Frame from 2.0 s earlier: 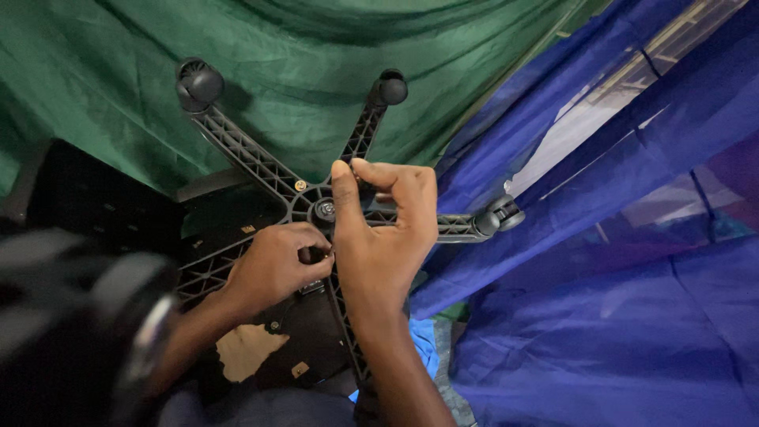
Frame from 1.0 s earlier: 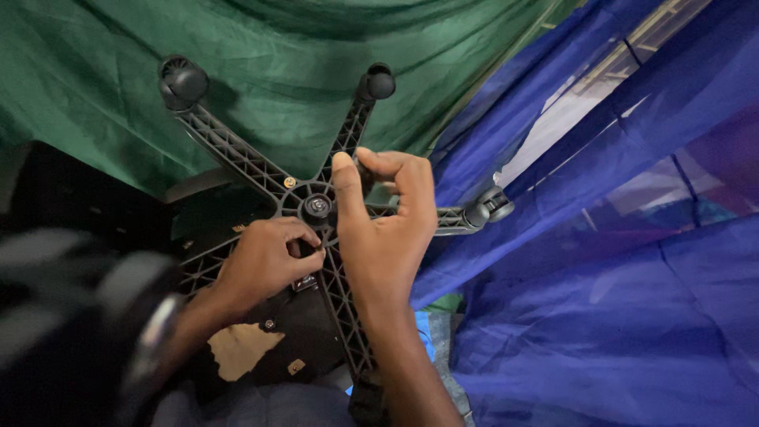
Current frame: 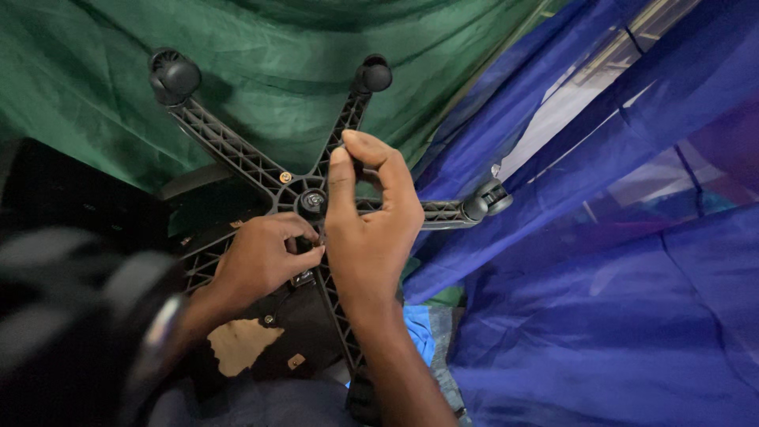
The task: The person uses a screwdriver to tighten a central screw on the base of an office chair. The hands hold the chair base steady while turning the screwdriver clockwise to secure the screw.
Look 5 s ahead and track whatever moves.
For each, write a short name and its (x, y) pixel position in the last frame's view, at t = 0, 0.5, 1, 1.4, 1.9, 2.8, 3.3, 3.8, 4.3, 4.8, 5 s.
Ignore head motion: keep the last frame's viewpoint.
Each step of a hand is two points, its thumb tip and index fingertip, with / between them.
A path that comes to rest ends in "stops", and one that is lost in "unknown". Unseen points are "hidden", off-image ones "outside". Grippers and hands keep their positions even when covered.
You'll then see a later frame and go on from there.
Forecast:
right hand: (339, 160)/(349, 149) (337, 146)/(349, 145) (331, 153)/(350, 153) (327, 157)/(342, 157) (335, 150)/(354, 155) (345, 160)/(363, 156) (349, 170)/(360, 166) (343, 168)/(352, 161) (341, 160)/(355, 158) (348, 159)/(367, 163) (351, 163)/(362, 160)

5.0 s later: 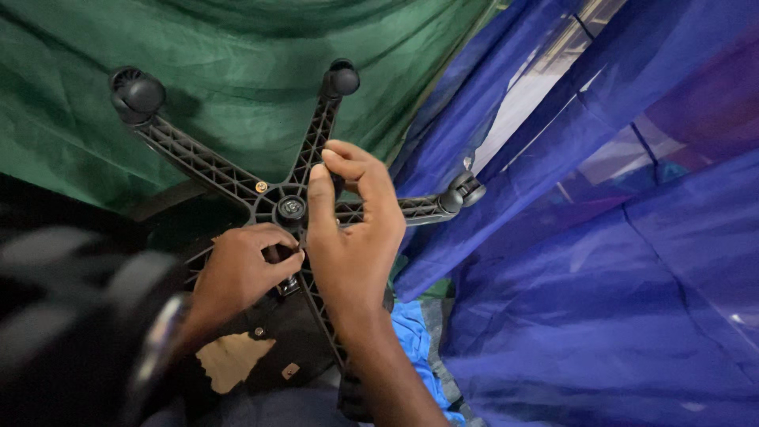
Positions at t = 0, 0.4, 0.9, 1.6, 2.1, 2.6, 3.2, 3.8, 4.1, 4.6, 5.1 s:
black-handled screwdriver: (333, 191) (326, 197) (325, 194) (324, 196) (323, 195) (330, 194) (319, 200) (321, 194) (307, 203) (327, 196) (329, 198)
right hand: (316, 171)/(327, 166) (304, 172)/(320, 166) (303, 172)/(320, 162) (300, 174)/(322, 174) (300, 171)/(319, 164) (314, 174)/(326, 168) (295, 176)/(316, 176) (299, 170)/(317, 165) (280, 184)/(297, 178) (302, 167)/(324, 166) (305, 172)/(326, 175)

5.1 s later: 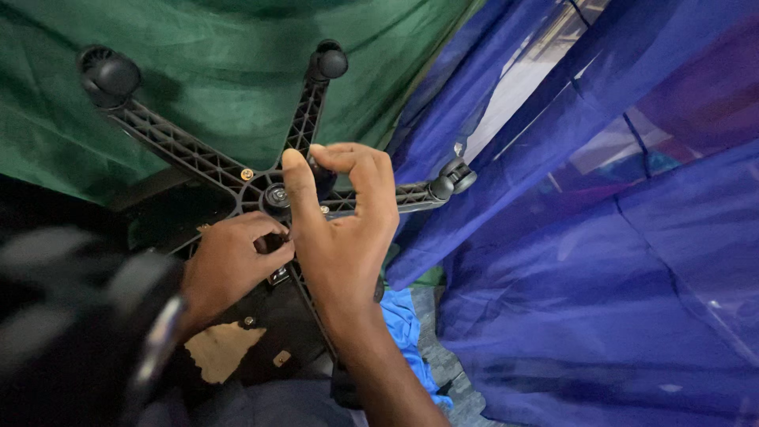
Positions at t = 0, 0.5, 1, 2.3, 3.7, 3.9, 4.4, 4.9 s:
black-handled screwdriver: (320, 186) (312, 189) (297, 195) (309, 185) (316, 179) (319, 179) (322, 185) (330, 175)
right hand: (295, 159)/(317, 162) (294, 167)/(308, 159) (266, 171)/(289, 165) (283, 158)/(305, 156) (291, 148)/(306, 134) (294, 150)/(314, 147) (302, 160)/(312, 143) (311, 153)/(323, 142)

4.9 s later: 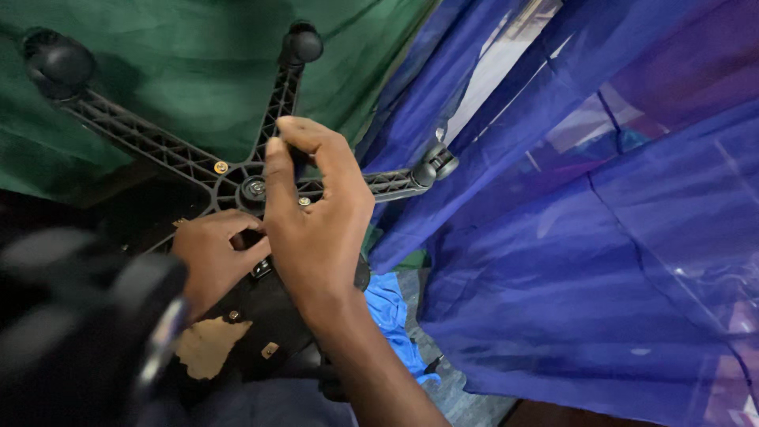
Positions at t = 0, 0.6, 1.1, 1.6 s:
black-handled screwdriver: (296, 166) (286, 180) (291, 176) (295, 185)
right hand: (274, 143)/(285, 131) (253, 155)/(275, 150) (263, 151)/(281, 144) (267, 160)/(280, 146)

